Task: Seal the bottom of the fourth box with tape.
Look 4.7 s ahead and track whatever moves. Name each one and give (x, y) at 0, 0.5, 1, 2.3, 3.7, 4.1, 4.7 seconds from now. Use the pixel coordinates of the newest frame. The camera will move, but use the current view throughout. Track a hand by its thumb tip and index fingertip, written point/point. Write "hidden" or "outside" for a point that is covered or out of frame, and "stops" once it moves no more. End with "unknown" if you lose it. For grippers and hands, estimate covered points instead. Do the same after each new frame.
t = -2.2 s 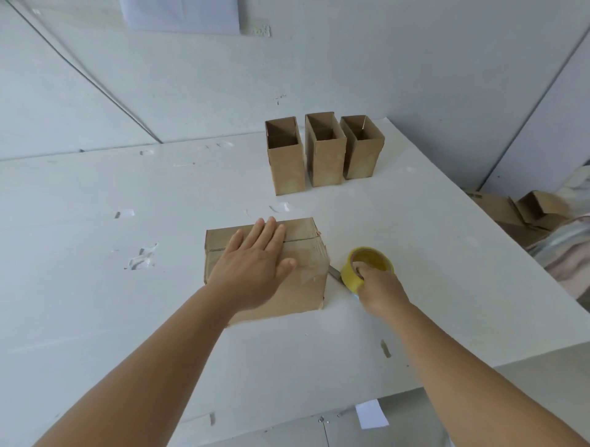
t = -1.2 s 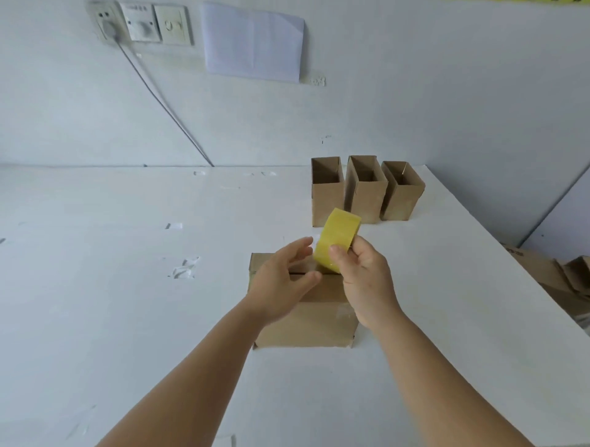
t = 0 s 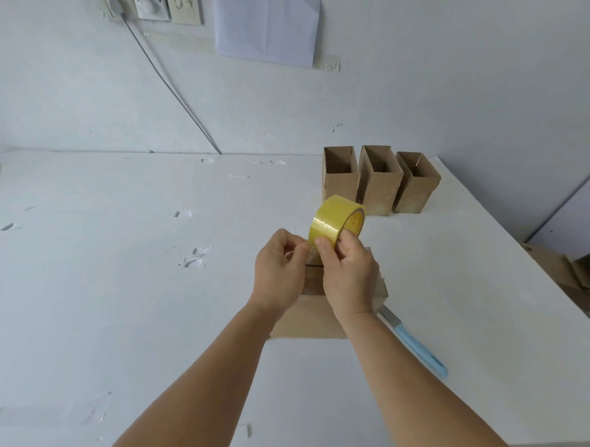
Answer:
closed cardboard box: (318, 295) (318, 295) (318, 295) (318, 295) (321, 292) (331, 290) (335, 289)
yellow tape roll: (337, 222) (339, 230) (316, 236) (311, 242) (353, 240) (400, 247) (419, 268)
left hand: (303, 243)/(305, 251) (299, 232)/(299, 245) (280, 234)/(277, 248) (251, 264)/(250, 261) (315, 292)/(288, 232) (321, 291)/(292, 230) (324, 294)/(294, 231)
right hand: (321, 236)/(330, 255) (344, 225)/(373, 211) (327, 246)/(338, 215) (322, 234)/(330, 229) (348, 235)/(352, 219) (384, 212)/(389, 224) (391, 246)/(401, 252)

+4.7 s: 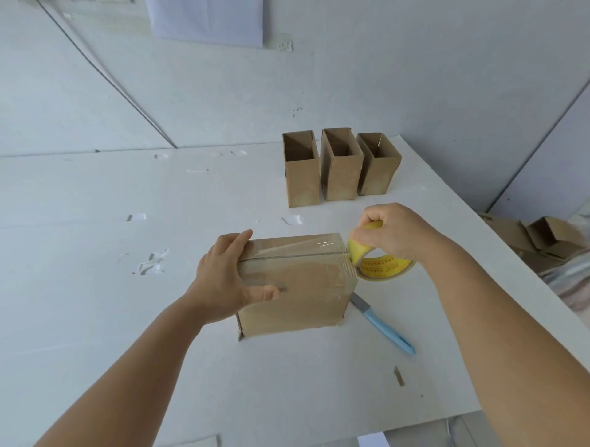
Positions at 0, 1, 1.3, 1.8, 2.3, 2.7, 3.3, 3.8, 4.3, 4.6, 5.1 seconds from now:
closed cardboard box: (295, 284) (299, 284) (302, 285) (292, 282) (267, 295) (259, 293) (279, 303) stops
yellow tape roll: (380, 253) (383, 266) (381, 272) (373, 280) (347, 280) (341, 273) (351, 270) (361, 258) (371, 247) stops
blue-handled knife: (381, 323) (381, 323) (381, 323) (381, 323) (381, 323) (381, 323) (381, 323) (381, 323) (369, 308) (375, 312) (377, 302)
left hand: (282, 292)/(250, 226) (282, 295)/(252, 228) (287, 293)/(256, 230) (352, 288)/(324, 228) (320, 253)/(309, 239) (310, 247)/(301, 244) (326, 248)/(340, 232) (348, 262)/(355, 260) (349, 251)/(355, 247) (347, 249)/(353, 245) (349, 249)/(352, 241)
right hand: (351, 233)/(361, 238) (352, 247)/(362, 248) (348, 250)/(360, 253) (342, 255)/(354, 260) (322, 246)/(333, 262) (340, 249)/(336, 251) (357, 237)/(349, 244) (354, 243)/(359, 225) (364, 317)/(358, 296) (379, 307)/(367, 284) (381, 300)/(364, 257)

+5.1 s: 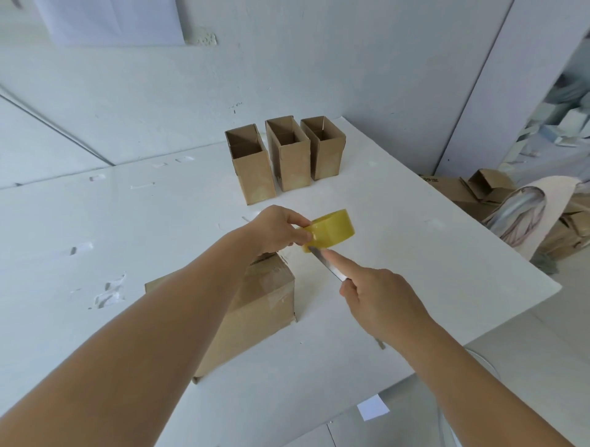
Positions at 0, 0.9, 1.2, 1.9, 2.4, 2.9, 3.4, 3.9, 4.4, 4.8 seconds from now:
closed cardboard box: (244, 309) (244, 309) (244, 309) (234, 305) (229, 308) (231, 306) (240, 320) stops
yellow tape roll: (327, 230) (326, 212) (326, 215) (253, 176) (212, 211) (216, 209) (201, 223) (231, 201) (235, 196) (281, 217)
blue-handled knife: (343, 278) (335, 288) (339, 293) (348, 304) stops
left hand: (310, 234)/(312, 226) (312, 232)/(312, 223) (314, 235)/(310, 226) (247, 207)/(245, 199) (208, 242)/(204, 232) (210, 238)/(207, 228) (189, 251)/(192, 234) (212, 239)/(210, 238) (207, 219)/(209, 230) (172, 235)/(175, 243)
right hand: (348, 276)/(324, 239) (321, 277)/(321, 264) (292, 245)/(289, 257) (286, 259)/(286, 270) (298, 257)/(291, 251) (285, 251)/(277, 251) (240, 199)/(231, 222) (247, 177)/(234, 164) (253, 139)/(242, 163) (264, 180)/(265, 188)

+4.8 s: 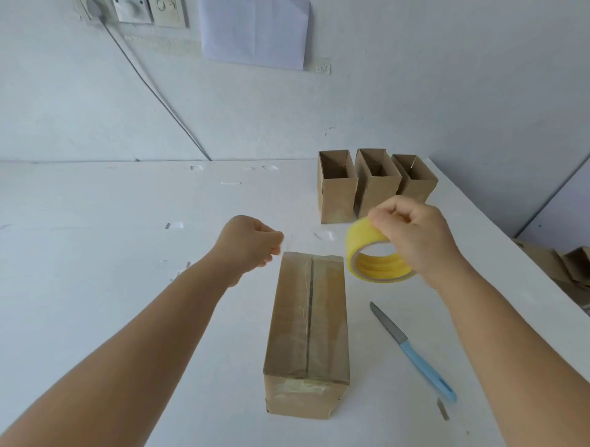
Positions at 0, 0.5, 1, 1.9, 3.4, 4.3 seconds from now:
closed cardboard box: (308, 335) (308, 335) (308, 335) (301, 337) (304, 341) (322, 351)
yellow tape roll: (381, 251) (381, 275) (372, 287) (367, 297) (376, 280) (386, 269)
left hand: (271, 239)/(273, 248) (263, 251)/(268, 258) (267, 262)/(270, 270) (303, 275)/(298, 264) (342, 261)/(318, 263) (363, 272)/(370, 269)
right hand: (374, 212)/(372, 219) (363, 244)/(368, 252) (358, 256)/(361, 266) (356, 261)/(359, 269) (357, 266)/(372, 266) (374, 301)/(417, 259)

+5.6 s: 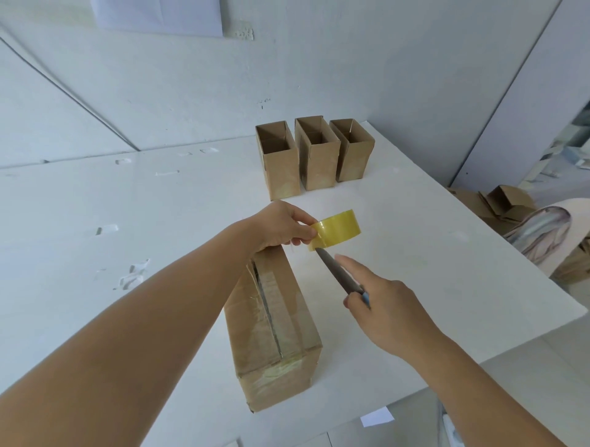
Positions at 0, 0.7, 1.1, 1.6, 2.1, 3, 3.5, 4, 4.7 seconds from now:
closed cardboard box: (273, 327) (273, 327) (273, 327) (273, 327) (277, 323) (265, 331) (272, 305) (268, 297) (268, 314)
yellow tape roll: (334, 229) (343, 222) (338, 222) (337, 226) (315, 184) (239, 197) (247, 184) (248, 180) (300, 246)
blue-handled knife: (360, 292) (327, 297) (330, 295) hidden hidden hidden hidden hidden (354, 332)
left hand: (313, 232)/(318, 228) (320, 230)/(326, 224) (322, 235)/(323, 224) (321, 236)/(321, 229) (308, 213)/(308, 205) (236, 223)/(234, 211) (234, 211)/(241, 202) (224, 195)/(234, 186) (265, 256)/(259, 262)
right hand: (352, 289)/(332, 250) (341, 299)/(307, 266) (319, 286)/(319, 262) (292, 246)/(287, 256) (292, 247)/(289, 259) (279, 260)/(289, 284) (277, 227)/(273, 224) (260, 219)/(266, 213) (309, 208)/(305, 220)

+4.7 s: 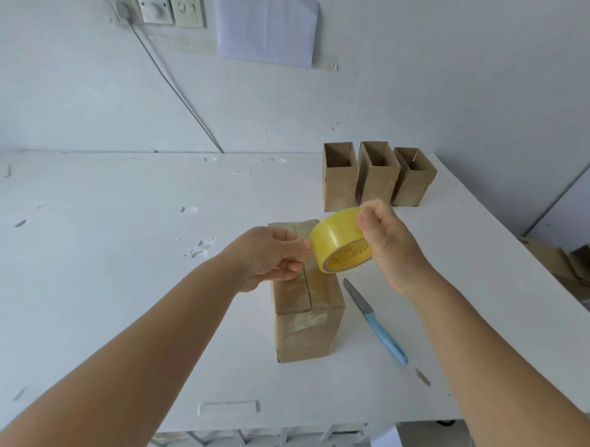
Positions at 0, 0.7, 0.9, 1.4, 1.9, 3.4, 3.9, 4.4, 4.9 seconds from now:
closed cardboard box: (306, 293) (306, 293) (306, 293) (306, 293) (306, 293) (306, 293) (300, 290) (297, 285) (299, 283)
yellow tape roll: (344, 240) (380, 279) (376, 287) (368, 297) (365, 302) (364, 304) (366, 295) (369, 300) (380, 298)
left hand: (313, 245)/(307, 249) (279, 268)/(278, 279) (275, 277)/(276, 281) (269, 286)/(268, 289) (275, 290)/(269, 302) (293, 319)/(279, 257) (350, 299)/(353, 256) (344, 296)/(349, 257) (348, 299)/(354, 261)
right hand: (357, 208)/(352, 221) (357, 253)/(370, 259) (353, 263)/(368, 268) (345, 274)/(361, 280) (342, 279)/(354, 285) (337, 274)/(349, 280) (368, 269)/(365, 283) (350, 284)/(363, 285) (366, 273)/(373, 276)

